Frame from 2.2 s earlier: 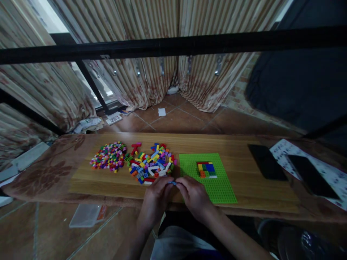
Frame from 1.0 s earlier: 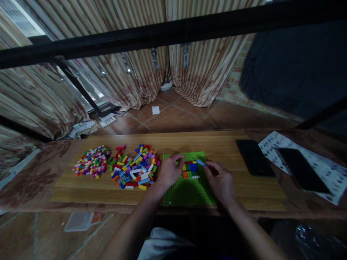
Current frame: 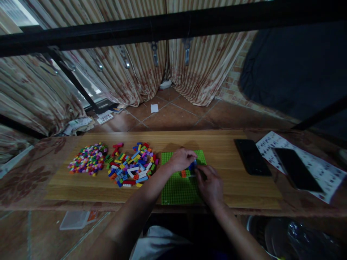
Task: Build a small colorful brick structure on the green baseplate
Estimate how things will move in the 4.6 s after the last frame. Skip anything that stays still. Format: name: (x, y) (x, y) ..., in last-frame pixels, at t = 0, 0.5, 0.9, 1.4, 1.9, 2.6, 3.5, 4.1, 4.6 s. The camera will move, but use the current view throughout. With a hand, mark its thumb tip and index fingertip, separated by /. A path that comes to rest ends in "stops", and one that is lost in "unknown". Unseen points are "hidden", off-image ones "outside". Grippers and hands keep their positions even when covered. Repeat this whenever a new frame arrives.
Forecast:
white long brick: (133, 169) (133, 169) (133, 169) (133, 169) (133, 169) (133, 169) (133, 171) (133, 173) (169, 195)
left hand: (194, 158)/(198, 159) (194, 160)/(198, 160) (193, 160)/(198, 160) (193, 160)/(197, 160) (192, 157)/(197, 157) (138, 204)/(145, 199) (136, 201)/(143, 193) (135, 200)/(141, 194) (166, 197)/(170, 195)
right hand: (198, 171)/(194, 168) (199, 169)/(195, 167) (197, 168)/(195, 167) (196, 169)/(194, 168) (201, 168)/(198, 165) (165, 179)/(162, 176) (134, 170)/(134, 171) (135, 176)/(134, 177) (173, 199)/(170, 196)

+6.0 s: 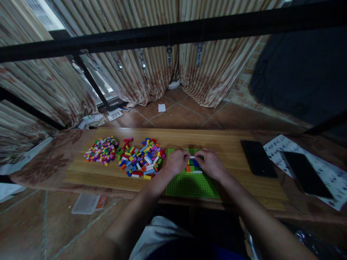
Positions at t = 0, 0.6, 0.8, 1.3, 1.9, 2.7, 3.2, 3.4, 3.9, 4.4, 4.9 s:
light blue long brick: hidden hidden hidden hidden hidden hidden hidden hidden hidden (141, 152) (169, 175)
left hand: (188, 156)/(191, 158) (188, 155)/(191, 158) (186, 153)/(188, 158) (188, 156)/(188, 160) (187, 157)/(188, 161) (162, 178)/(167, 178) (141, 190)/(146, 186) (140, 188)/(144, 184) (139, 183)/(143, 180) (138, 182)/(142, 178) (165, 177)/(167, 176)
right hand: (196, 157)/(194, 158) (198, 155)/(195, 157) (198, 155)/(195, 158) (198, 156)/(195, 158) (197, 156)/(195, 159) (199, 160)/(198, 159) (151, 174)/(148, 171) (154, 172)/(151, 170) (147, 151)/(141, 151) (143, 154)/(141, 154) (173, 177)/(168, 176)

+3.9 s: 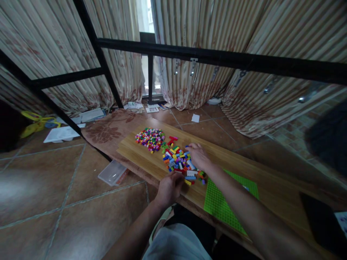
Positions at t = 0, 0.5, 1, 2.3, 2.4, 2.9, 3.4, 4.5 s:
light blue long brick: hidden (190, 154) (220, 190) (234, 183) (233, 183) (233, 183) (232, 183) (243, 186)
left hand: (182, 182)/(186, 181) (182, 180)/(185, 179) (216, 189)/(216, 189) (235, 179)/(237, 179) (234, 179)/(236, 179) (233, 179)/(235, 180) (232, 178)/(233, 180) (236, 179)/(236, 184)
right hand: (192, 155)/(186, 152) (192, 157)/(189, 156) (223, 193)/(217, 190) (268, 206)/(261, 202) (267, 204)/(260, 201) (259, 197)/(252, 194) (261, 197)/(254, 195) (252, 191)/(244, 188)

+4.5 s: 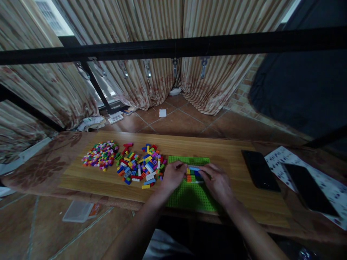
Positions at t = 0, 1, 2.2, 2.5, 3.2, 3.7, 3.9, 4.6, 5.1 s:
small orange brick: hidden hidden hidden hidden (158, 174) (158, 174) (158, 173) (150, 181) (151, 191)
small red-orange brick: hidden hidden hidden hidden hidden hidden hidden (149, 183) (151, 192)
left hand: (187, 166)/(188, 170) (189, 166)/(190, 167) (182, 163)/(184, 162) (156, 189)/(160, 185) (143, 192)/(147, 188) (143, 194)/(147, 189) (143, 195)/(147, 189) (148, 188)/(149, 178) (153, 195)/(156, 188)
right hand: (200, 172)/(196, 171) (201, 168)/(199, 166) (212, 165)/(209, 163) (205, 180)/(203, 177) (161, 179)/(160, 175) (160, 177)/(160, 172) (156, 174)/(158, 170) (153, 184)/(152, 174) (151, 191)/(150, 188)

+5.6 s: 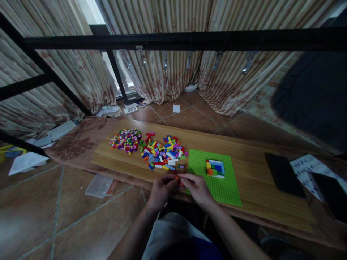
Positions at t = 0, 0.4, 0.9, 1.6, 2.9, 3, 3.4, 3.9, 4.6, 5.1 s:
small orange brick: (177, 177) (181, 172) (182, 173) (184, 174) (196, 178) (197, 177) (205, 179) (204, 168) (208, 160) (208, 160)
left hand: (180, 181)/(181, 181) (177, 180)/(175, 178) (171, 180)/(174, 176) (171, 177)/(175, 170) (182, 177)/(185, 171) (190, 181)/(194, 175) (202, 182)/(205, 179) (205, 167)/(206, 164) (208, 164)/(209, 160) (208, 158)/(210, 161)
right hand: (180, 178)/(176, 176) (181, 175)/(176, 169) (182, 172)/(179, 161) (186, 175)/(185, 176) (198, 180)/(196, 180) (199, 180)/(198, 180) (208, 180)/(205, 180) (227, 173)/(220, 172) (237, 167)/(231, 166) (233, 166)/(228, 165)

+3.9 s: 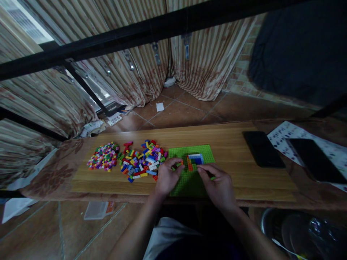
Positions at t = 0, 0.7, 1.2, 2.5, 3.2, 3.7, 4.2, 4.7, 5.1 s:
small orange brick: (183, 167) (188, 157) stops
left hand: (183, 166)/(184, 163) (188, 161)/(189, 156) (186, 155)/(190, 157) (180, 155)/(185, 152) (151, 188)/(153, 182) (152, 185)/(155, 183) stops
right hand: (200, 169)/(196, 168) (212, 158)/(209, 157) (210, 157)/(207, 157) (208, 155)/(206, 156) (164, 175)/(160, 175) (156, 167)/(154, 168) (149, 158)/(147, 154) (150, 156)/(149, 157) (144, 154)/(143, 154)

